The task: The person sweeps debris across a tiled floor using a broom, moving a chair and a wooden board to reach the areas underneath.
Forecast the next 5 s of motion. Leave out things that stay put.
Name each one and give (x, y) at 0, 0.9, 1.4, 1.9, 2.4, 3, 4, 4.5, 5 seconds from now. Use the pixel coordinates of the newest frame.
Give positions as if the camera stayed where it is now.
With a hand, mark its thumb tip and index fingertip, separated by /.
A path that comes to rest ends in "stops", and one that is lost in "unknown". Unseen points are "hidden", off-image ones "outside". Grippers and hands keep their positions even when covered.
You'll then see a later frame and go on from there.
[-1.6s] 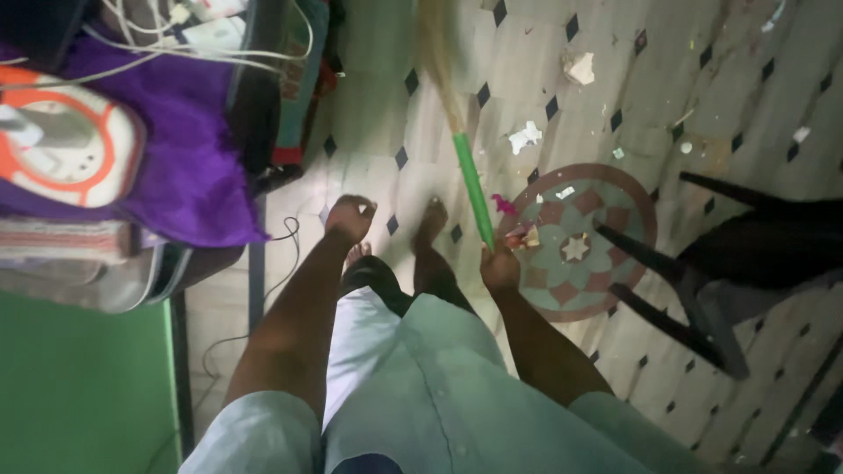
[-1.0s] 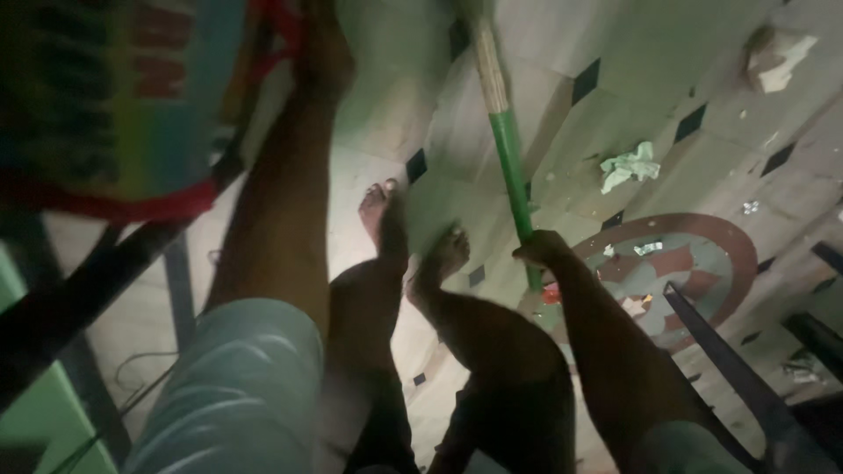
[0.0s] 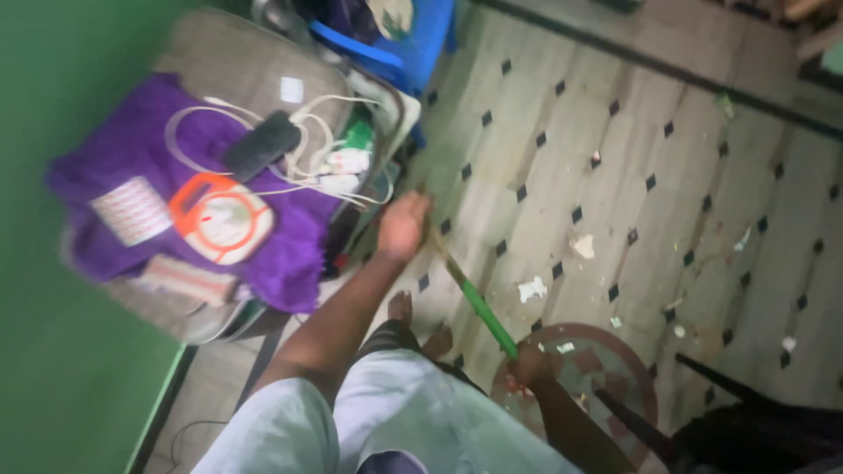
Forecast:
grass broom with green handle: (464, 283) (516, 273) (449, 369) (567, 373) outside (536, 424) (529, 378) (477, 446) (496, 459)
left hand: (422, 221)/(426, 205) (403, 233)/(407, 218) (424, 319)/(423, 319) (420, 351)/(415, 344) (418, 403)/(413, 395) (405, 383)/(404, 381) (444, 342)/(441, 335) (414, 335)/(407, 330) (419, 330)/(412, 325)
right hand: (511, 363)/(515, 356) (494, 331)/(500, 332) (496, 423)/(496, 430) (527, 473)/(546, 466) outside (455, 466)/outside (441, 433)/(470, 427) outside outside

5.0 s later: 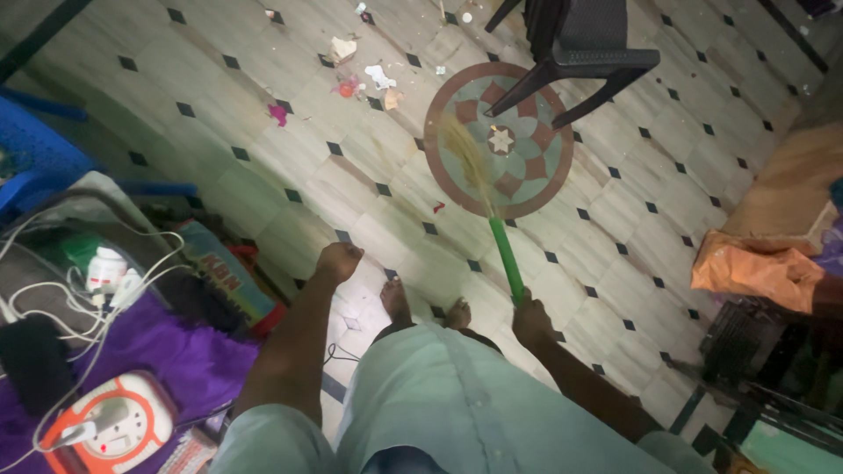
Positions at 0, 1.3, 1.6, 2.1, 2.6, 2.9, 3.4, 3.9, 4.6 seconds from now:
grass broom with green handle: (494, 219) (474, 270) (465, 186) (470, 181) (457, 88) (481, 100) (518, 165) (522, 134) (592, 169)
left hand: (362, 249)/(357, 255) (370, 243)/(364, 249) (373, 244)/(371, 250) (425, 227)/(420, 232) (442, 219)/(437, 226) (437, 223)/(430, 229) (444, 210)/(436, 217) (456, 190)/(439, 202) (554, 31)/(507, 5)
right hand: (515, 313)/(520, 292) (526, 280)/(533, 280) (514, 215)/(517, 215) (552, 193)/(535, 182) (514, 134)/(512, 122) (555, 166)/(543, 135) (571, 176)/(567, 175) (585, 178)/(584, 171) (617, 190)/(618, 192)

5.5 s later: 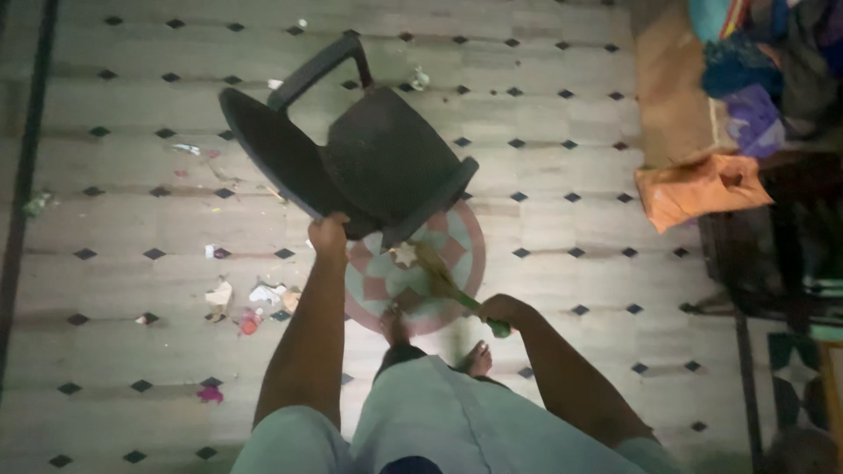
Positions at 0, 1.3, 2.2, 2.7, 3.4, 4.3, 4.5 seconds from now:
grass broom with green handle: (461, 296) (447, 320) (678, 344) (675, 271) (656, 193) (661, 128) (659, 88)
black plastic chair: (369, 158) (692, 400) outside stops
left hand: (344, 217)/(338, 214) (613, 397)/(604, 390) (569, 277)/(566, 272) (574, 259)/(563, 251) (611, 200)/(593, 198) (607, 161)/(589, 164) (631, 148)/(613, 152)
right hand: (480, 319)/(480, 319) (445, 402)/(443, 395) (623, 390)/(617, 392) (658, 317)/(658, 318) (661, 241)/(661, 245) (679, 170)/(675, 170) (707, 146)/(696, 139)

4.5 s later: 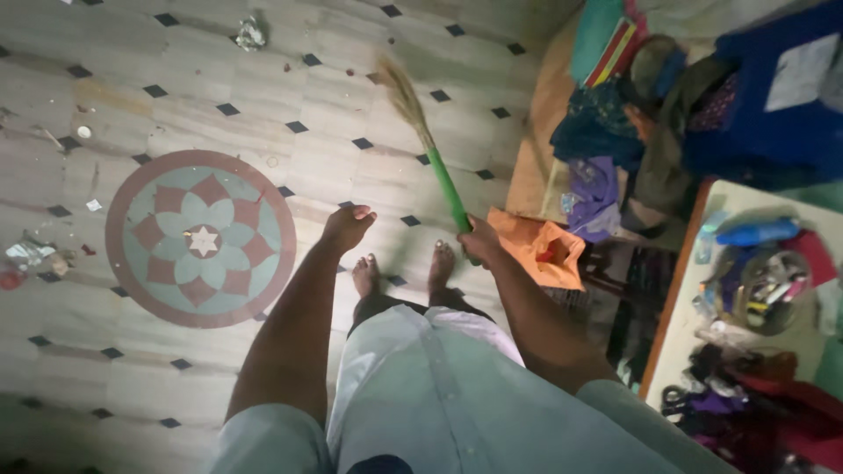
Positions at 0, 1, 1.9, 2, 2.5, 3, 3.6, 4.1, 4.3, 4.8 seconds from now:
grass broom with green handle: (432, 150) (433, 162) (431, 237) (431, 266) (315, 288) (349, 330) (354, 339) (257, 295) (271, 347) (267, 304)
left hand: (373, 217)/(366, 212) (370, 262)/(356, 254) (354, 314)/(342, 308) (352, 328)/(340, 322) (345, 388)/(335, 380) (346, 402)/(337, 393) (342, 421)/(329, 412) (342, 430)/(327, 421) (340, 433)/(326, 424) (345, 443)/(332, 436)
right hand: (460, 237)/(460, 222) (452, 246)/(452, 232) (436, 283)/(434, 284) (425, 298)/(426, 300) (402, 341)/(389, 313) (374, 348)/(375, 346) (398, 301)/(400, 285) (355, 307)/(336, 290) (371, 328)/(345, 318) (326, 296)/(332, 284)

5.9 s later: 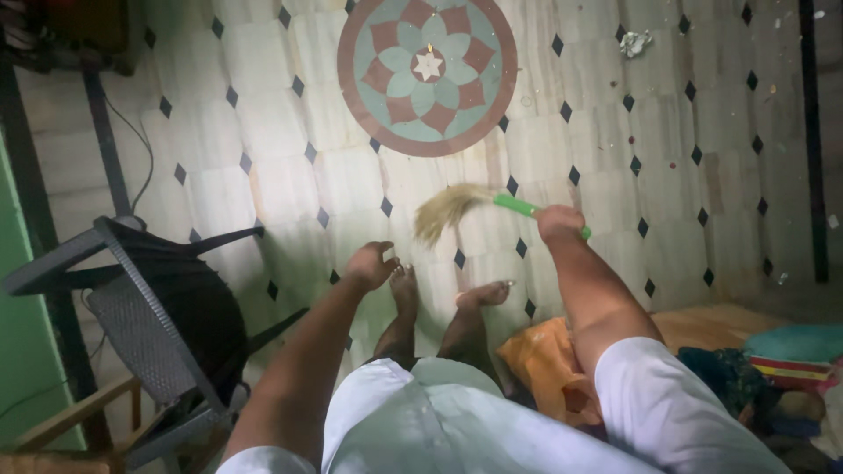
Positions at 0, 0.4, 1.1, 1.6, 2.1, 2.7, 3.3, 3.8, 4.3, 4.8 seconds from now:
grass broom with green handle: (495, 199) (536, 102) (509, 166) (598, 174) (512, 189) (614, 292) (652, 194) (646, 270) (667, 111) (710, 194)
left hand: (394, 261)/(389, 244) (387, 257)/(380, 243) (364, 259)/(356, 244) (392, 243)/(386, 229) (419, 249)/(414, 233) (476, 247)/(469, 234) (559, 249)/(552, 234) (599, 214)/(593, 207) (595, 146)/(588, 137) (583, 132)/(572, 125)
right hand: (542, 212)/(551, 217) (535, 216)/(551, 181) (538, 206)/(554, 216) (537, 267)/(568, 254) (503, 248)/(505, 249) (573, 303)/(576, 304) (633, 278)/(639, 260) (607, 302)/(600, 304) (639, 196)/(645, 185) (679, 219)/(672, 227)

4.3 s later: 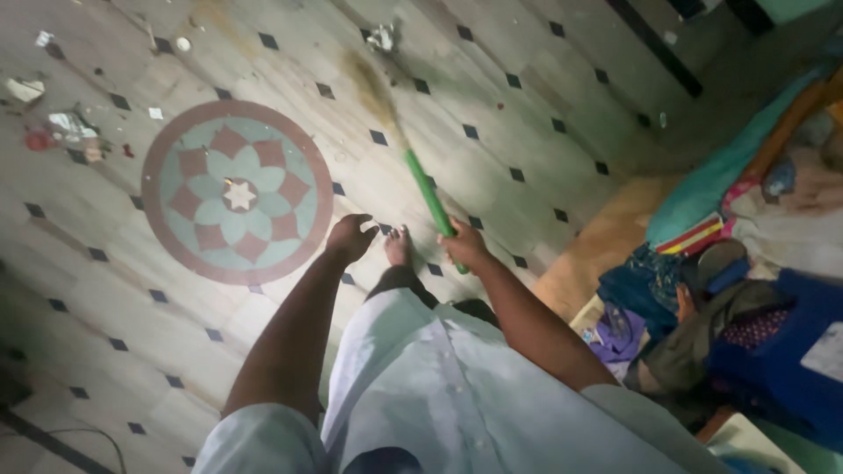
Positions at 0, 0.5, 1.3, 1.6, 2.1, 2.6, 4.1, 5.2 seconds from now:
grass broom with green handle: (408, 153) (506, 171) (599, 163) (581, 177) (644, 141) (635, 150) (774, 85) (740, 76)
left hand: (376, 228)/(369, 217) (360, 222)/(352, 214) (442, 189)/(431, 182) (509, 179)/(497, 170) (531, 162)/(518, 155) (546, 142)/(532, 136) (681, 69)/(662, 64) (633, 105)/(613, 105)
right hand: (441, 239)/(444, 217) (497, 212)/(500, 217) (594, 224)/(590, 219) (584, 237)/(581, 233) (646, 228)/(645, 212) (633, 218)/(629, 208) (752, 158)/(755, 145) (723, 122)/(717, 122)

